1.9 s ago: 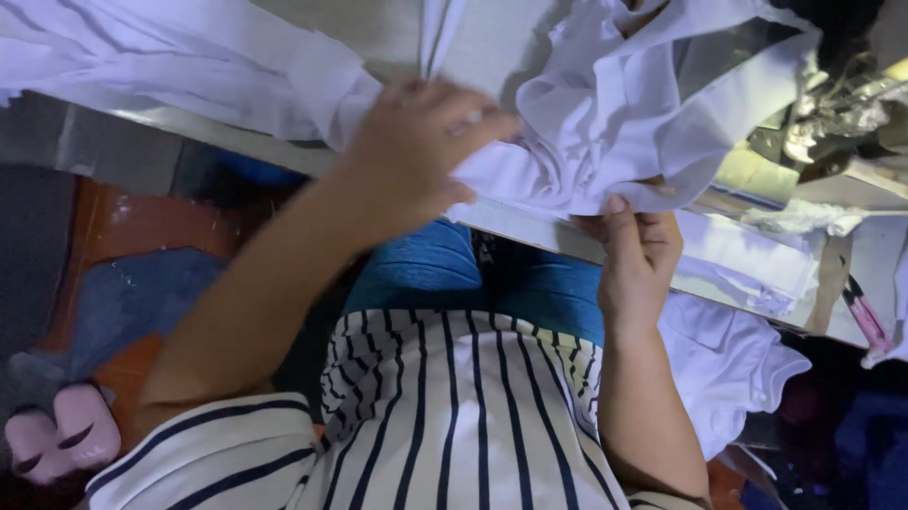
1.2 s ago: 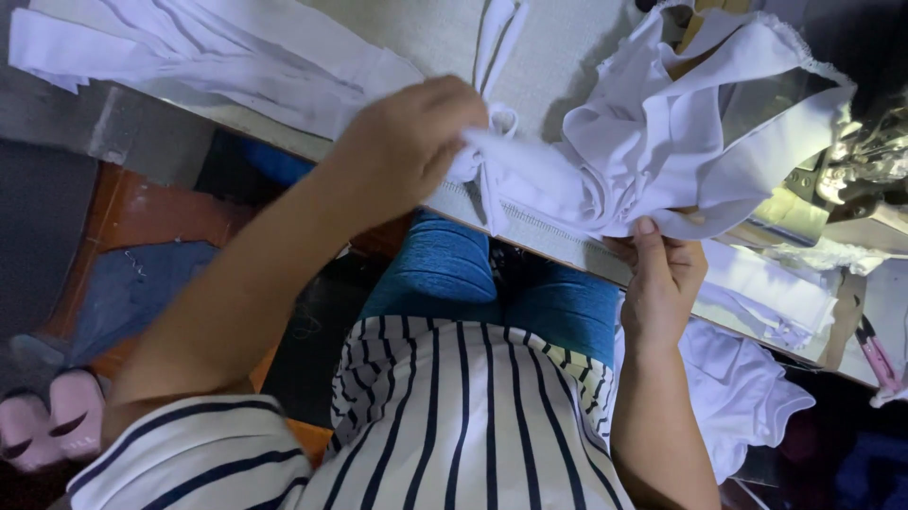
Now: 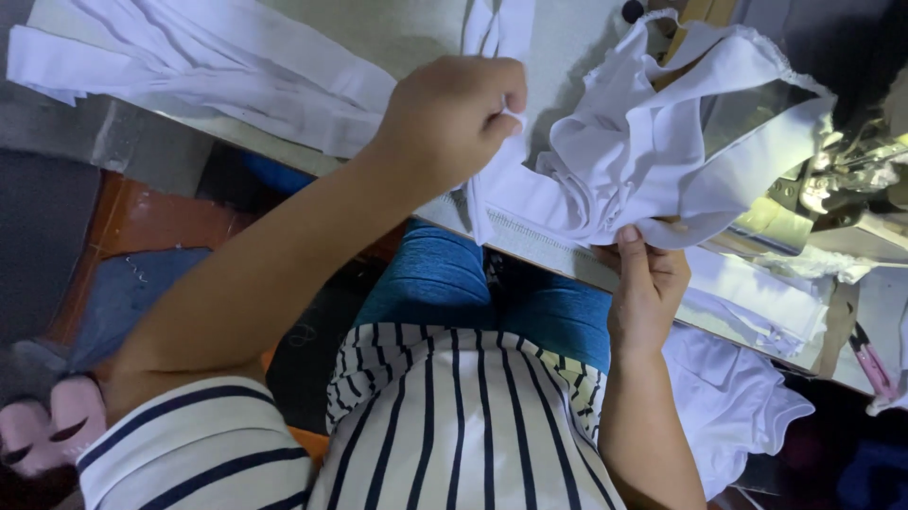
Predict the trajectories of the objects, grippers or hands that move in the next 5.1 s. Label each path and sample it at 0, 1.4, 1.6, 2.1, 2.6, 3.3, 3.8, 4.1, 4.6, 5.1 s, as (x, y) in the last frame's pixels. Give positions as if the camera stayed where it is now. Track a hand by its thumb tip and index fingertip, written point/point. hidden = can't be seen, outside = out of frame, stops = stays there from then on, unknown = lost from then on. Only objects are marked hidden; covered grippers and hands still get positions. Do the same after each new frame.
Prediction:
bundle of white fabric strips: (372, 125) (356, 128) (358, 122) (429, 160) (383, 137) (366, 119) (364, 117) (363, 122) (347, 119) (347, 119)
narrow white fabric tie: (497, 130) (479, 148) (480, 148) (474, 149) (471, 150) (475, 149) (471, 149) (473, 151) (472, 157) (476, 167)
left hand: (509, 118)/(506, 115) (470, 166)/(469, 147) (468, 169)/(463, 159) (431, 111)/(425, 118) (408, 91)/(400, 86) (484, 157)/(467, 162) (467, 162)/(463, 168) (468, 160)/(454, 170) (453, 158)/(454, 170) (452, 166)/(461, 174)
right hand: (630, 232)/(628, 227) (627, 228)/(623, 220) (628, 229)/(623, 223) (624, 227)/(621, 220) (623, 225)/(624, 209) (623, 225)/(620, 210) (624, 225)/(620, 215) (624, 227)/(618, 223) (496, 193)/(495, 188) (488, 167)/(483, 158)

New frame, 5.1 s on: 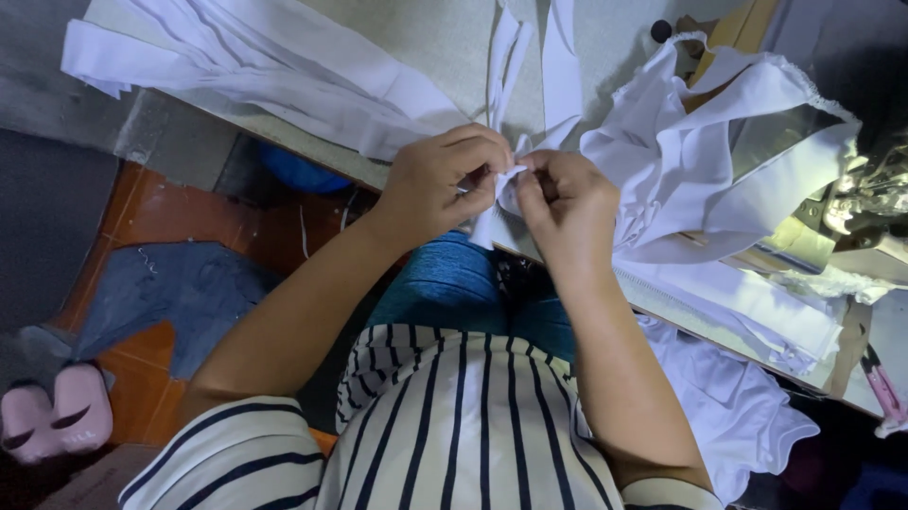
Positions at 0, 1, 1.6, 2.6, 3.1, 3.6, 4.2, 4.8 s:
bundle of white fabric strips: (400, 125) (400, 125) (421, 123) (420, 121) (415, 118) (406, 119) (424, 120) (405, 123)
narrow white fabric tie: (508, 173) (498, 163) (510, 155) (501, 171) (498, 184) stops
left hand: (493, 171)/(503, 178) (477, 181)/(479, 180) (500, 181)/(493, 185) (493, 230)/(484, 239) (369, 159)/(370, 102) (363, 140)/(361, 77) (373, 130)/(348, 73) (209, 94)/(206, 61)
right hand: (524, 174)/(520, 164) (545, 209)/(523, 201) (544, 199)/(524, 174) (533, 189)/(527, 178) (540, 195)/(531, 167) (657, 276)/(672, 283) (642, 183)/(652, 196) (687, 205)/(669, 196)

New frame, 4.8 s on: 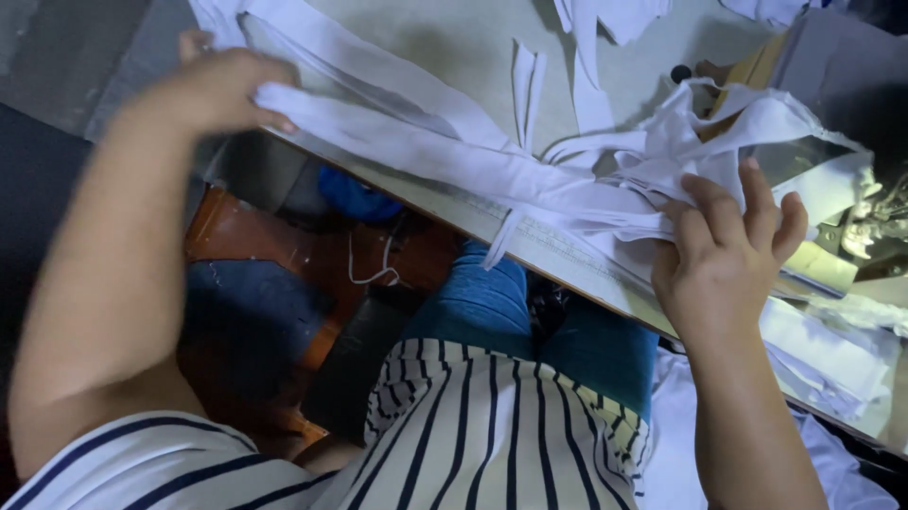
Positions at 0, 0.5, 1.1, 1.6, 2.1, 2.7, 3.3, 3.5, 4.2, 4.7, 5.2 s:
bundle of white fabric strips: (440, 153) (451, 115) (455, 120) (470, 120) (469, 121) (469, 127) (461, 121) (452, 118) (446, 109) (445, 99) (446, 113)
right hand: (694, 228)/(677, 220) (684, 221)/(674, 217) (680, 228)/(666, 220) (686, 229)/(678, 218) (681, 217)/(693, 196) (679, 202)/(688, 191) (689, 224)/(687, 212) (663, 256)/(653, 227) (584, 145)/(570, 95) (595, 130)/(585, 72) (547, 170)/(565, 95)

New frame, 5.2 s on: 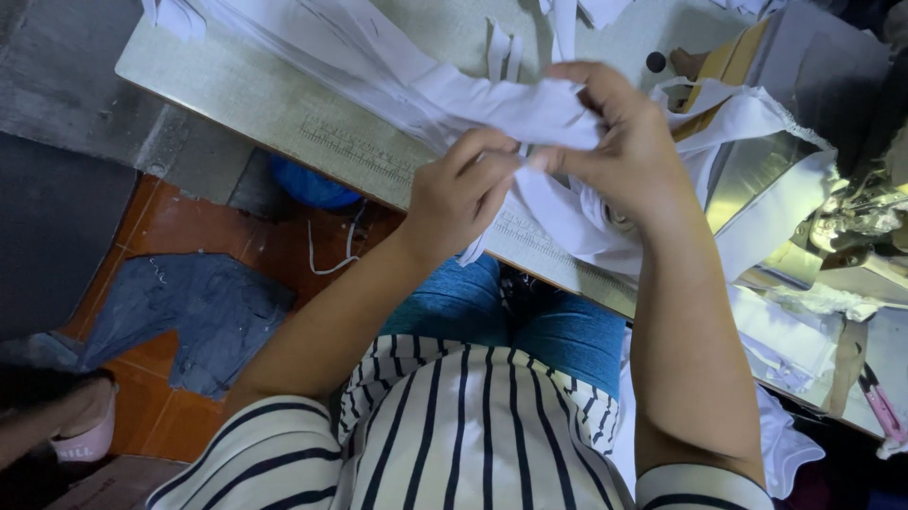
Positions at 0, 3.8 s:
bundle of white fabric strips: (418, 96) (395, 87)
left hand: (503, 163)/(510, 168) outside
right hand: (530, 160)/(547, 78) (559, 134)/(553, 95)

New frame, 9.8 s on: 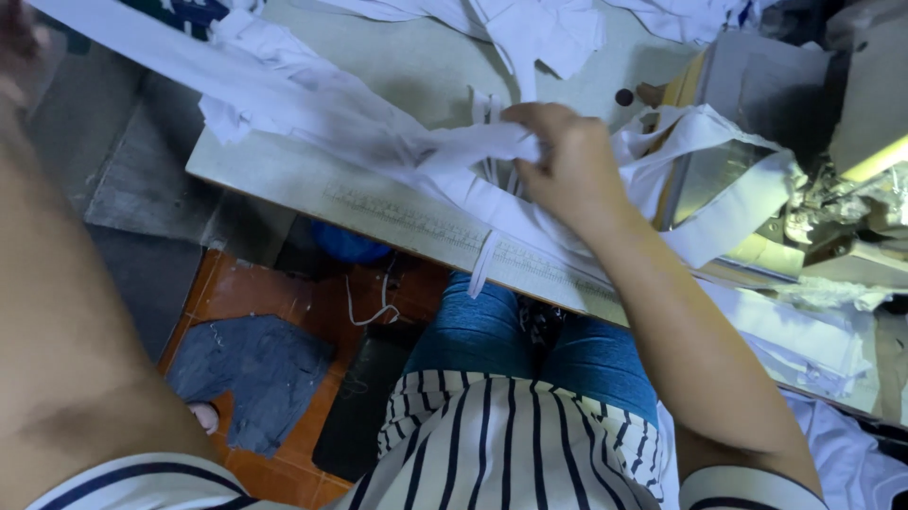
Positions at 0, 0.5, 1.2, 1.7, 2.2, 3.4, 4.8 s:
bundle of white fabric strips: (369, 130) (377, 128) (378, 133) (434, 155) (457, 134) (381, 167) (381, 167)
narrow white fabric tie: (492, 234) (492, 234) (492, 234) (492, 234) (492, 234) (506, 219) (515, 211)
left hand: outside/(38, 3) (65, 28)/(62, 29) outside (416, 196)/(418, 77) (484, 242)/(515, 153) (476, 263)/(499, 244) (483, 204)/(508, 216)
right hand: (530, 157)/(504, 116) (535, 160)/(510, 114) (522, 190)/(508, 139) (486, 210)/(485, 156) (502, 222)/(500, 177) (550, 153)/(564, 167) (498, 208)/(510, 232)

